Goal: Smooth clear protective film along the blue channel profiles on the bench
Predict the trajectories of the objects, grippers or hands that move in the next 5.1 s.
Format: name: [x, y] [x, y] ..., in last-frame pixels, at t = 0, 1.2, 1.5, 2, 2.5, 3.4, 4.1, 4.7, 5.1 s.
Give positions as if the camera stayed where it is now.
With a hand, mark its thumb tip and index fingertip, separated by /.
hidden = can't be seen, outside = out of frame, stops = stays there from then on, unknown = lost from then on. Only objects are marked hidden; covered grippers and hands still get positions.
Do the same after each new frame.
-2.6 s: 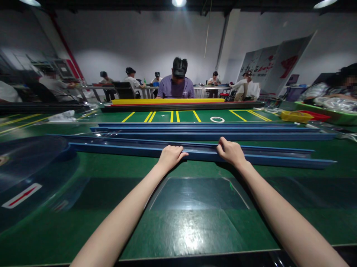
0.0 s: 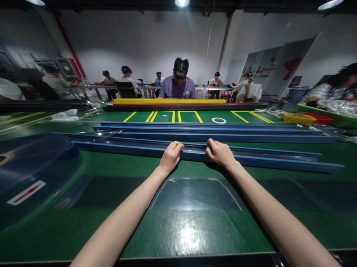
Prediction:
left hand: [181, 149]/[185, 150] [190, 155]/[186, 151] stops
right hand: [208, 147]/[208, 146] [223, 150]/[221, 149] [222, 149]/[221, 148] [222, 148]/[221, 147] [222, 148]/[221, 147] [212, 145]/[213, 149] [208, 147]/[212, 153] stops

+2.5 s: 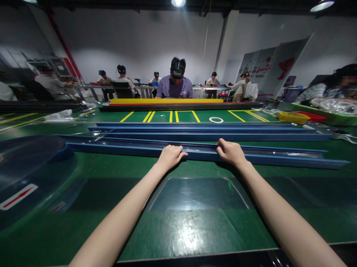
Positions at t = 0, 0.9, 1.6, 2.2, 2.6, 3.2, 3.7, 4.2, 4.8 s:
blue channel profile lined with clear film: [201, 153] [204, 152] [203, 153] [203, 152] [203, 152] [210, 153] stops
right hand: [219, 147]/[218, 146] [209, 145]/[210, 148] [205, 147]/[209, 152] [204, 145]/[207, 151] [205, 145]/[208, 151] [221, 145]/[225, 153] stops

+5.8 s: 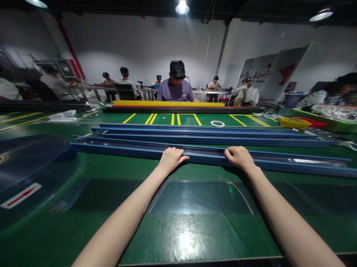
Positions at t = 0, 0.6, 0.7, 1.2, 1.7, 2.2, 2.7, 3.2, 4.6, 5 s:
right hand: [226, 150]/[229, 158] [225, 150]/[229, 159] [225, 151]/[229, 159] [225, 151]/[229, 159] [225, 151]/[228, 159] [225, 151]/[228, 159] [225, 151]/[229, 159] [225, 151]/[229, 159] [200, 150]/[202, 150] [200, 151]/[201, 151]

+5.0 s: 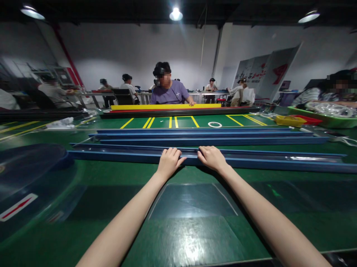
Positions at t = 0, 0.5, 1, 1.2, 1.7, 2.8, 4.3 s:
blue channel profile lined with clear film: [211, 158] [225, 159] [228, 159] [227, 159] [227, 159] [230, 159] [241, 159]
right hand: [198, 153]/[199, 152] [216, 152]/[214, 150] [220, 152]/[217, 150] [220, 152]/[217, 150] [220, 152]/[217, 149] [198, 152]/[198, 151] [217, 150]/[215, 152]

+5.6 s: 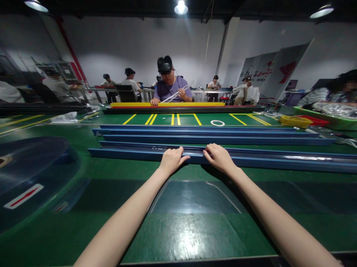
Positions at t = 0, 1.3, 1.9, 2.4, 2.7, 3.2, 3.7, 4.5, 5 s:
blue channel profile lined with clear film: [243, 158] [243, 158] [244, 157] [244, 158] [245, 159] [256, 160] [256, 159] [266, 161] [267, 160]
right hand: [205, 151]/[206, 154] [198, 156]/[206, 156] [199, 149]/[201, 149] [200, 149]/[201, 150] [202, 149]/[204, 152] [217, 150]/[215, 150] [213, 149]/[214, 150] [215, 150]/[215, 151] [219, 151]/[218, 151]

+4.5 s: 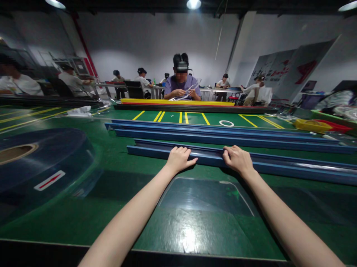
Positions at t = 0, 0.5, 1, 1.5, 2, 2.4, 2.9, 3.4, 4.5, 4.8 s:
blue channel profile lined with clear film: [279, 165] [281, 165] [282, 165] [278, 165] [271, 166] [267, 168] [263, 167] [264, 167] [255, 159] [228, 154]
left hand: [197, 159]/[189, 156] [197, 158]/[187, 156] [178, 147]/[174, 150] [178, 148]/[174, 151] [177, 152]/[171, 156] [164, 150]/[162, 156] [148, 149]/[148, 154] [135, 138]/[135, 141] [168, 145]/[167, 145] [157, 142]/[158, 141]
right hand: [224, 151]/[223, 152] [228, 152]/[226, 151] [221, 150]/[224, 151] [206, 151]/[207, 149] [206, 154]/[206, 154] [207, 156]/[206, 155] [207, 156]/[205, 154] [207, 155]/[206, 154] [214, 151]/[214, 150] [217, 146]/[217, 146]

